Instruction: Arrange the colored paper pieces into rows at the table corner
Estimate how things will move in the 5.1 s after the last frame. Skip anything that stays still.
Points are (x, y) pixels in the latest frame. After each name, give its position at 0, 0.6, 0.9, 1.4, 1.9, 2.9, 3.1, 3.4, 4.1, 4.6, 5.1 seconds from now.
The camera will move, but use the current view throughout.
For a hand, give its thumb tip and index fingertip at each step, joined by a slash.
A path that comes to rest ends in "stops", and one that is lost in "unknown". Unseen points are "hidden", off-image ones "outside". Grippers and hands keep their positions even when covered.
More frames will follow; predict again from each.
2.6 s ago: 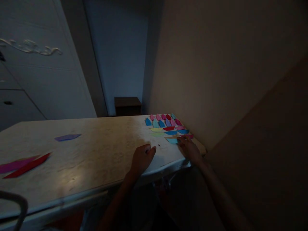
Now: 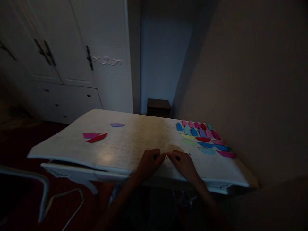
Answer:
red paper boat: (97, 139) (97, 139) (98, 139) (104, 139) (141, 137) (190, 147) stops
lavender paper boat: (117, 125) (117, 125) (117, 125) (117, 125) (117, 125) (117, 125) (117, 125) (117, 125) (117, 125) (114, 126) (129, 134)
left hand: (164, 154)/(156, 161) (92, 144)/(90, 142) (95, 143)/(94, 143) (106, 141)/(103, 143) (140, 140)/(139, 137) (187, 148)/(186, 147) (186, 148)/(185, 144) (167, 148)/(168, 144) (129, 148)/(131, 150) (121, 143)/(124, 145) (126, 147)/(128, 149)
right hand: (168, 152)/(173, 163) (168, 156)/(173, 165) (168, 157)/(173, 165) (170, 155)/(177, 163) (172, 156)/(175, 165) (193, 157)/(194, 168) (193, 157)/(194, 167) (193, 156)/(194, 167) (133, 133)/(137, 137) (115, 128)/(117, 127) (133, 136)/(132, 133)

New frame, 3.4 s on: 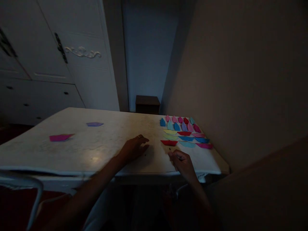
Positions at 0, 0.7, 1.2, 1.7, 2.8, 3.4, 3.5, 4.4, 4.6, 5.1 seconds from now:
lavender paper boat: (95, 124) (95, 124) (91, 127) (107, 134) (200, 150) (202, 151) (203, 151) (198, 152) stops
magenta paper boat: (60, 137) (60, 137) (60, 137) (60, 137) (60, 137) (60, 137) (60, 137) (60, 137) (65, 139) (71, 139)
left hand: (147, 145)/(149, 142) (103, 150)/(107, 151) (93, 144)/(98, 146) (99, 148)/(103, 150) (168, 159)/(169, 161) (168, 158)/(169, 161) (168, 158)/(169, 161) (92, 142)/(96, 143) (62, 144)/(61, 137) (57, 144)/(59, 142)
right hand: (169, 152)/(172, 162) (108, 132)/(114, 136) (92, 128)/(95, 127) (110, 136)/(110, 133) (203, 157)/(198, 149) (195, 158)/(193, 151) (195, 158)/(193, 150) (136, 152)/(141, 162) (130, 152)/(136, 161) (128, 153)/(136, 163)

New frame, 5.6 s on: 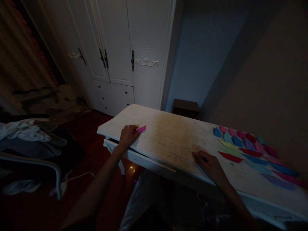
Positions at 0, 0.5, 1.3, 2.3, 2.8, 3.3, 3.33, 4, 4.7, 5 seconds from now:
magenta paper boat: (141, 129) (178, 148) (244, 169) (248, 170) (247, 169) (250, 170) (250, 170) (246, 169) stops
left hand: (140, 131)/(138, 128) (179, 153)/(178, 149) (244, 169)/(246, 169) (243, 168)/(245, 165) (243, 169)/(245, 168) (243, 167)/(245, 166) (243, 167)/(245, 166) (199, 149)/(200, 148) (176, 142)/(178, 145) (176, 141)/(178, 144)
right hand: (193, 153)/(197, 163) (204, 153)/(204, 164) (251, 181)/(253, 196) (247, 179)/(250, 194) (247, 179)/(250, 193) (249, 178)/(250, 193) (249, 178)/(250, 193) (231, 164)/(232, 177) (180, 144)/(182, 152) (181, 145)/(184, 153)

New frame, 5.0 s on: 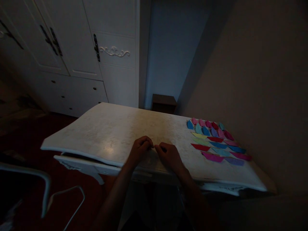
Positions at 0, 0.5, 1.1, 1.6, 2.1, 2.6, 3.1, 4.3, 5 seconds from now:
right hand: (155, 146)/(160, 154) (156, 146)/(160, 155) (156, 146)/(159, 155) (156, 147)/(161, 155) (156, 147)/(160, 155) (156, 147)/(160, 155) (156, 147)/(160, 155) (156, 145)/(160, 153) (165, 151)/(169, 161)

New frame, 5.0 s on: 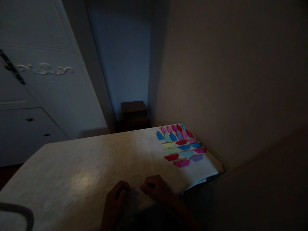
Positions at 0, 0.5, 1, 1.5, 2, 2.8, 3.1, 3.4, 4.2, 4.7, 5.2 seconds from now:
blue paper boat: (160, 135) (160, 135) (160, 135) (160, 135) (160, 135) (160, 135) (160, 135) (160, 135) (160, 135) (158, 135) (154, 139)
left hand: (126, 188)/(129, 192) (127, 188)/(130, 191) (129, 188)/(132, 189) (128, 185)/(131, 186) (129, 185)/(132, 186) (153, 163)/(156, 164) (153, 160)/(156, 161) (153, 159)/(155, 161) (156, 150)/(159, 150) (177, 135)/(170, 128) (175, 143)/(170, 134)
right hand: (140, 187)/(148, 195) (159, 184)/(164, 195) (154, 176)/(158, 186) (153, 175)/(157, 185) (153, 175)/(157, 184) (186, 132)/(185, 134) (176, 127)/(178, 123) (175, 129)/(177, 125) (173, 133)/(172, 128) stops

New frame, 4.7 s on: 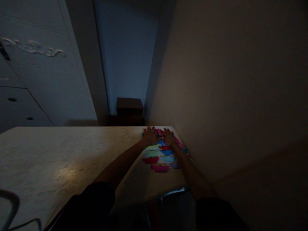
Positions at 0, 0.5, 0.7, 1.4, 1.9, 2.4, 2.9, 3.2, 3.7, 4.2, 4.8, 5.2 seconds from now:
red paper boat: (151, 160) (151, 160) (151, 160) (151, 160) (147, 164) (129, 162) (110, 160) (104, 159) (102, 158) (94, 161) (86, 168) (88, 167)
magenta paper boat: (160, 168) (160, 168) (160, 168) (160, 168) hidden hidden hidden hidden (113, 166) (117, 167) (121, 168) (123, 168)
yellow paper boat: hidden hidden hidden hidden (127, 168) (122, 173) (107, 179) (105, 181) (104, 181) (94, 180) (91, 182) (89, 182)
pale green paper boat: (153, 154) (150, 156) (147, 157) (144, 161) (144, 161) (130, 158) (113, 152) (105, 148) stops
blue paper boat: (143, 135) (139, 139) (133, 142) hidden hidden hidden hidden hidden hidden hidden hidden (67, 190)
pale turquoise paper boat: hidden hidden hidden hidden (127, 158) (123, 162) (107, 168) (106, 170) (105, 169) (95, 168) (113, 167) (115, 166)
left hand: (162, 138)/(157, 130) (158, 146)/(155, 136) (152, 146)/(150, 137) (138, 154)/(138, 141) (129, 172)/(129, 147) (116, 178)/(120, 164) (94, 183)/(104, 173) (92, 185)/(103, 173) (101, 186)/(103, 166) (95, 181)/(94, 166) (87, 179)/(80, 162) (73, 192)/(79, 172)
right hand: (161, 136)/(160, 130) (158, 137)/(159, 131) (156, 140)/(157, 133) (154, 139)/(153, 134) (152, 169)/(149, 156) (128, 169)/(128, 157) (108, 158)/(113, 148) (101, 155)/(105, 146) (112, 174)/(110, 163) (98, 187)/(94, 174) (115, 181)/(113, 168) (124, 184)/(122, 168)

